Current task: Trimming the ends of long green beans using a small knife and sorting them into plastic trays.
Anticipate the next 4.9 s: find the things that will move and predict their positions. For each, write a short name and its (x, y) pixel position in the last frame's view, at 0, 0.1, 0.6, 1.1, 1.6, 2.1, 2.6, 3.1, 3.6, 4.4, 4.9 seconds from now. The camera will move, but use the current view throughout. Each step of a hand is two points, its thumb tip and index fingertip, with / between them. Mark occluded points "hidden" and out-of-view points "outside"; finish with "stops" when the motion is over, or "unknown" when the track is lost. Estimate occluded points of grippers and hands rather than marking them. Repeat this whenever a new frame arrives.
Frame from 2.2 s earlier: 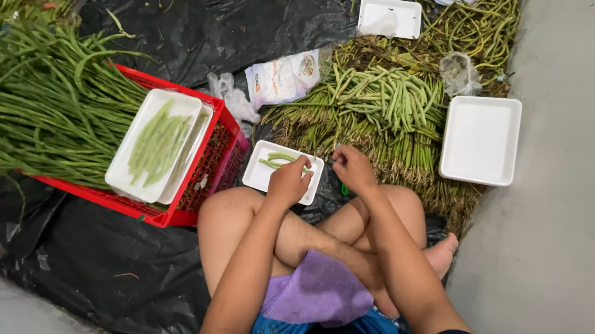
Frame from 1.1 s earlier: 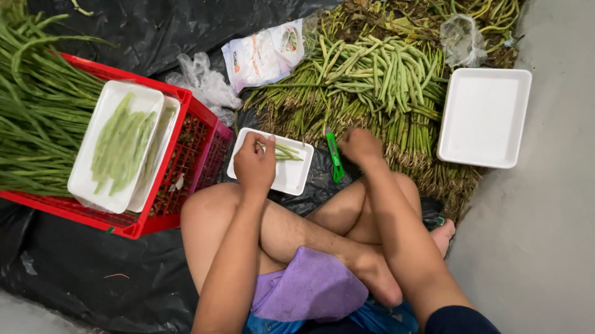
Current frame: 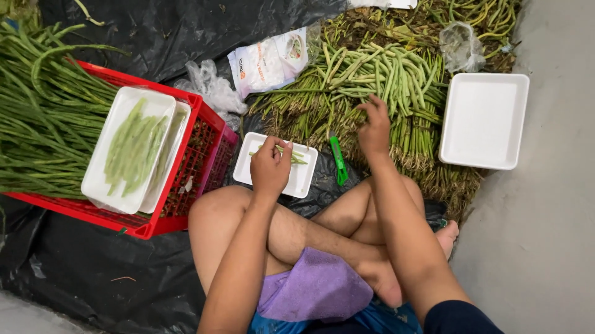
green utility knife: (338, 160) (338, 160) (338, 160) (338, 160) (338, 160) (339, 159) (340, 158) (338, 158) (341, 149) (325, 151) (325, 152)
pale green bean: hidden hidden hidden hidden (354, 96) (306, 153) (293, 140) (281, 137) (280, 134) (294, 139) (294, 139)
left hand: (288, 145)/(286, 151) (289, 147)/(286, 152) (291, 151)/(287, 154) (292, 156)/(287, 159) (296, 156)/(292, 152) (301, 153)/(309, 139) (292, 146)/(297, 138) (279, 143)/(286, 131) (275, 138)/(280, 127) (289, 143)/(294, 130) (290, 144)/(295, 133)
right hand: (373, 120)/(358, 107) (380, 117)/(366, 101) (380, 116)/(384, 95) (387, 107)/(384, 100) (364, 116)/(355, 105) (313, 150)/(302, 143) (341, 159)/(354, 150) (334, 164)/(344, 159) (341, 155)/(344, 147) (317, 153)/(323, 146) (317, 155)/(322, 147)

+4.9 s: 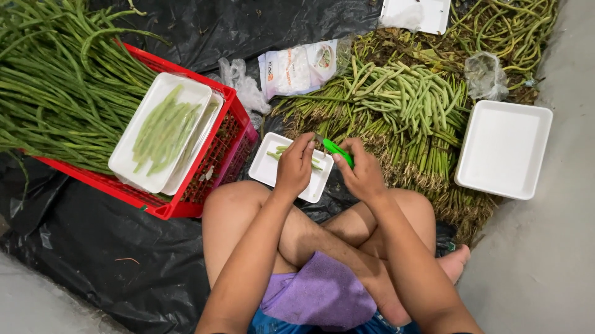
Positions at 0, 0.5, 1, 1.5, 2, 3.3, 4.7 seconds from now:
green utility knife: (342, 154) (335, 152) (332, 153) (331, 153) (329, 157) (325, 161) (326, 162)
pale green bean: (314, 138) (317, 141) (316, 140) (315, 139) (311, 145) (306, 150) (307, 150)
left hand: (311, 142)/(315, 133) (313, 144)/(320, 136) (310, 144)/(320, 139) (309, 143)/(317, 139) (309, 146)/(317, 143) (303, 153)/(315, 153) (305, 153)/(317, 157)
right hand: (335, 156)/(341, 149) (336, 158)/(324, 131) (335, 158)/(320, 136) (332, 156)/(317, 131) (333, 162)/(318, 140) (329, 167)/(314, 146) (330, 169)/(315, 150)

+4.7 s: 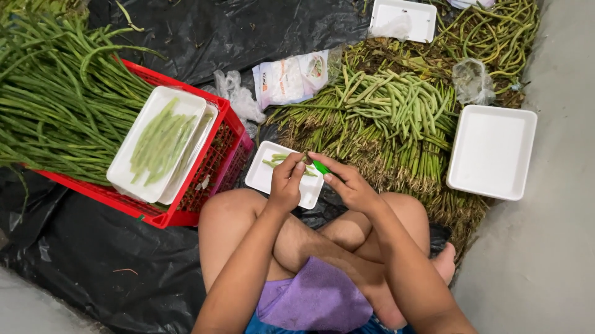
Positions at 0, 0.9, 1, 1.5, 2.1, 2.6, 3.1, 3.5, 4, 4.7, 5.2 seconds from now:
green utility knife: (323, 168) (343, 150) (346, 148) (351, 144) (352, 145) (351, 145) (351, 145) (354, 145) (358, 150) stops
left hand: (301, 160)/(313, 163) (293, 155)/(305, 154) stops
right hand: (326, 174)/(311, 156) (348, 153)/(338, 131) (351, 153)/(341, 130) (354, 150)/(349, 126) (354, 150)/(347, 130) (354, 151)/(348, 134) (353, 150)/(347, 131) (353, 151)/(352, 130) (355, 151)/(359, 144) (356, 152)/(360, 121) (355, 155)/(367, 121)

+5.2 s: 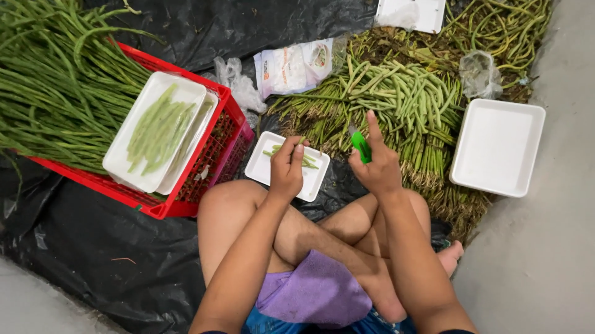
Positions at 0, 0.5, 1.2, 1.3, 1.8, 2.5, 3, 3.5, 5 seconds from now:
green utility knife: (361, 146) (366, 136) (333, 158) (330, 160) (337, 164) (356, 168) (370, 170) (400, 190) (347, 153)
pale green bean: (300, 142) (301, 142) (281, 149) (275, 149) (270, 152) (328, 168) (345, 165) (366, 189) (330, 144)
left hand: (298, 144)/(309, 145) (299, 145)/(310, 146) (250, 133)/(263, 136) (242, 134)/(255, 136) (235, 138)/(246, 136) (326, 164)/(340, 160) (347, 172)/(351, 166) (371, 207)/(382, 191) (332, 146)/(334, 138)
right hand: (358, 146)/(372, 112) (366, 139)/(380, 109) (317, 166)/(320, 146) (316, 168)/(316, 152) (323, 163)/(324, 157) (342, 163)/(339, 156) (358, 161)/(357, 154) (381, 182)/(383, 168) (352, 159)/(341, 135)

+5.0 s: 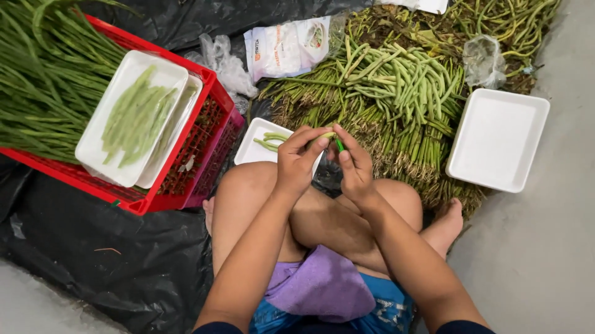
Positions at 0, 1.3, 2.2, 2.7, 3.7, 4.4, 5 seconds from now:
green utility knife: (340, 148) (333, 148) (336, 157) (336, 155) (330, 142) stops
pale green bean: (323, 137) (314, 138) (303, 147) (304, 147) (316, 136) stops
right hand: (345, 154)/(335, 127) (340, 149)/(328, 127) (340, 142)/(328, 126) (341, 140)/(328, 125) (339, 142)/(329, 124) (333, 146)/(325, 127) (330, 149)/(321, 131)

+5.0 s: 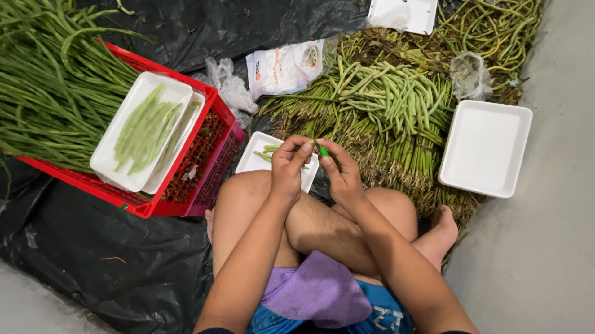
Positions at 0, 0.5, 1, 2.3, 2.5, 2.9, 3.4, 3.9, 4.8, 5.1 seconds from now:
green utility knife: (324, 152) (321, 152) (320, 152) (315, 157) (319, 163) (316, 163) (319, 156) (318, 153) (316, 158) (315, 157)
pale green bean: (311, 146) (307, 150) (297, 150) (292, 157) (297, 159) (293, 161) (295, 154) (294, 156) (301, 155) (301, 155)
left hand: (311, 144)/(314, 143) (307, 142)/(313, 145) (309, 144)/(311, 146) (307, 151)/(308, 152) (307, 157)/(307, 159) (305, 156)/(306, 161) (309, 148)/(311, 154) (308, 148)/(310, 149) (303, 152)/(304, 153) (304, 152)/(303, 154)
right hand: (325, 157)/(317, 141) (320, 154)/(311, 138) (320, 155)/(310, 140) (316, 160)/(311, 145) (318, 167)/(308, 151) (316, 165)/(308, 149) (318, 160)/(311, 143) (318, 157)/(311, 141) (316, 160)/(306, 146) (315, 160)/(306, 146)

